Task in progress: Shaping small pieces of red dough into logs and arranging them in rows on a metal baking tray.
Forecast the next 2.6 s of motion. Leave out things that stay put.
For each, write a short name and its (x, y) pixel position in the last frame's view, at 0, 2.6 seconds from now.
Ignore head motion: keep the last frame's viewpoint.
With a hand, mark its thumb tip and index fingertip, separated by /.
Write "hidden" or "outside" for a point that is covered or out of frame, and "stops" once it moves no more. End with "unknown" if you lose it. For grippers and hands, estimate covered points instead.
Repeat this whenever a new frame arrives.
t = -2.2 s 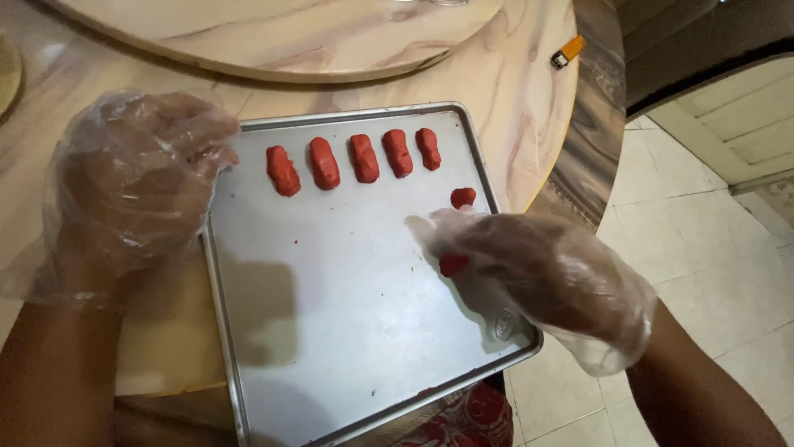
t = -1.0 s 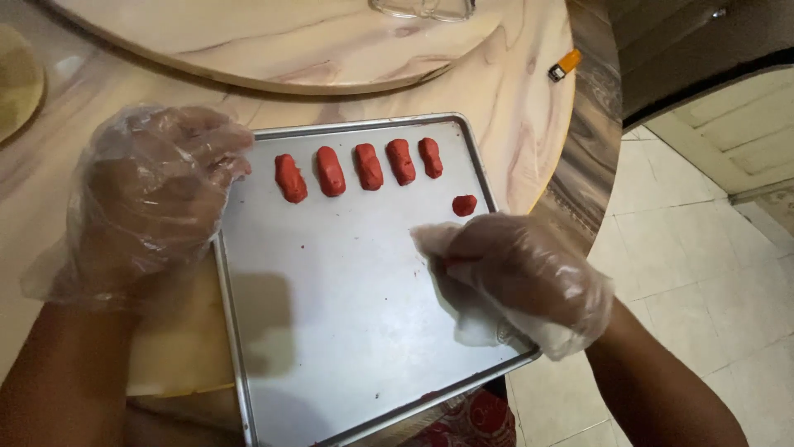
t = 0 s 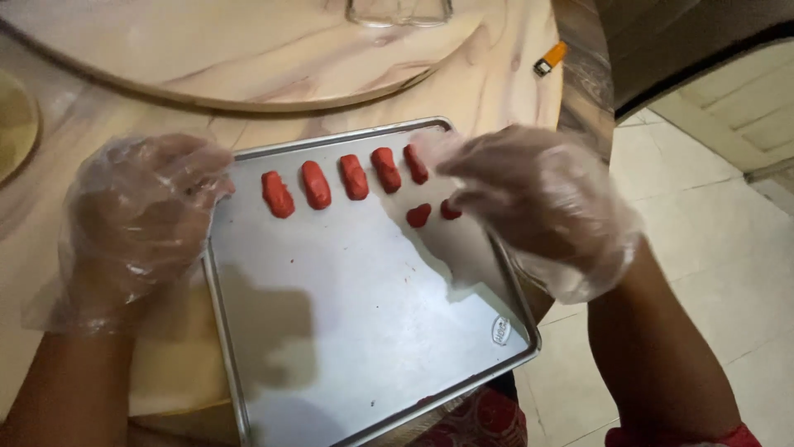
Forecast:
left hand: (203, 194)/(202, 160) (228, 186)/(225, 156)
right hand: (442, 184)/(412, 156) (462, 212)/(444, 179)

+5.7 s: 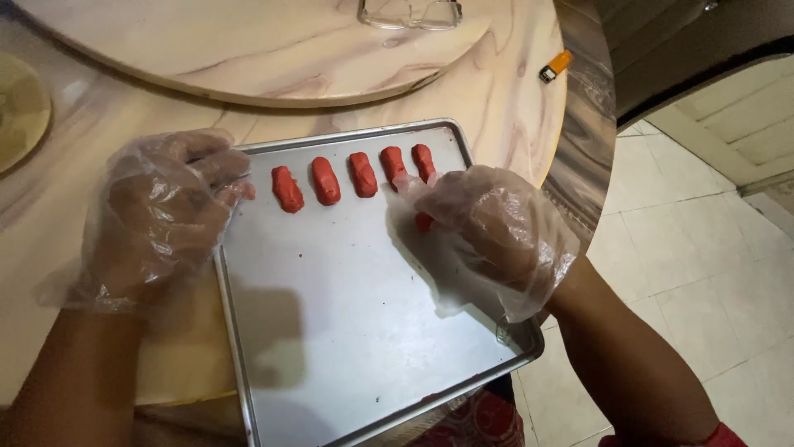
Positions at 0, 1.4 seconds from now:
left hand: (236, 189)/(235, 157) (195, 175)/(177, 137)
right hand: (438, 270)/(438, 232) (435, 163)/(433, 173)

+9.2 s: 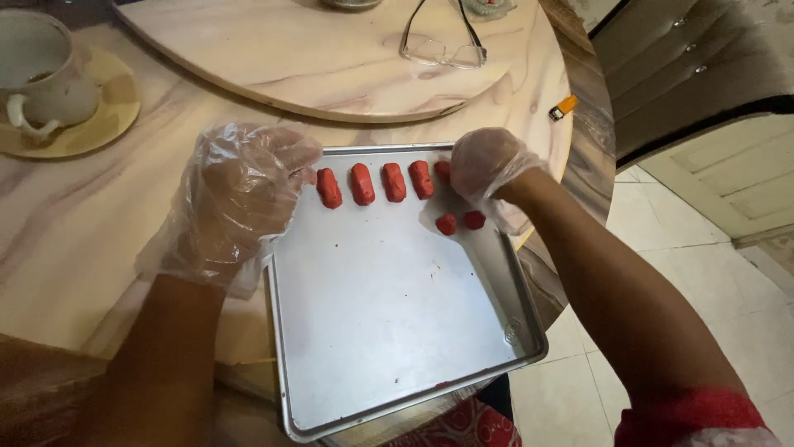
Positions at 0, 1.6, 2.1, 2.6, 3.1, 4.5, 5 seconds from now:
left hand: (245, 141)/(300, 139) (229, 147)/(273, 139) (243, 146)/(279, 148) (235, 235)/(263, 138) (190, 184)/(262, 142) (196, 199)/(256, 164) (213, 177)/(232, 160)
right hand: (469, 175)/(481, 188) (443, 330)/(389, 309) (397, 283)/(366, 285) (395, 294)/(367, 280) (383, 307)/(372, 289) (406, 312)/(387, 316) (444, 325)/(384, 271)

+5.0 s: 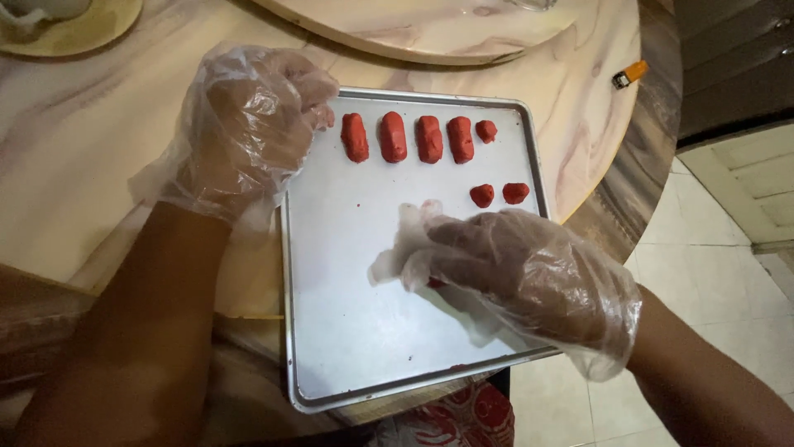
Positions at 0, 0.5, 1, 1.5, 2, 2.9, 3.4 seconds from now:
small red dough piece: (435, 282) hidden hidden hidden hidden hidden (480, 202)
left hand: (219, 108)/(244, 89) (222, 184)/(255, 84) (211, 105)/(278, 78) (172, 161)/(284, 71) (249, 98)/(261, 103) (258, 93)/(306, 88) (300, 121)/(278, 130)
right hand: (493, 331)/(429, 258) (455, 324)/(403, 306) (431, 312)/(404, 277) (443, 260)/(430, 251) (397, 314)/(408, 324) (560, 392)/(397, 293) (472, 183)/(464, 193)

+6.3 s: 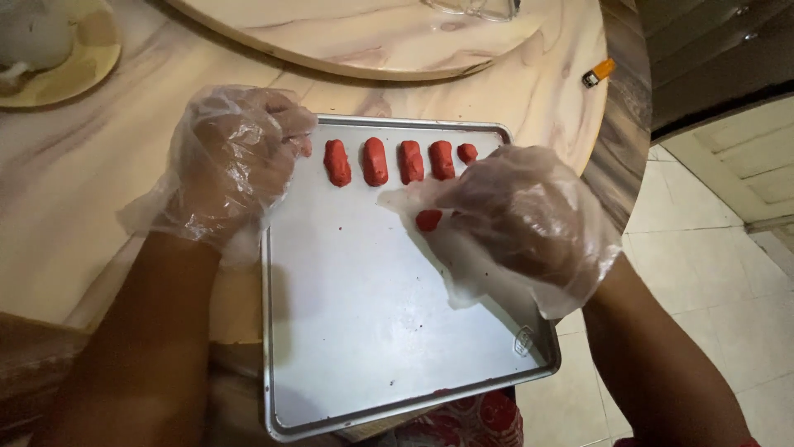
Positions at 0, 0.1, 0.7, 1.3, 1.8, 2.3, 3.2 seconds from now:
left hand: (283, 129)/(274, 139) (289, 141)/(251, 143) (288, 144)/(266, 147) (295, 140)/(260, 148) (266, 116)/(300, 111) (290, 135)/(310, 130) (259, 127)/(274, 124)
right hand: (436, 217)/(430, 220) (517, 203)/(506, 210) (412, 182)/(438, 198) (496, 208)/(493, 191) (492, 165)/(472, 158) (477, 183)/(474, 179) (449, 205)/(432, 161)

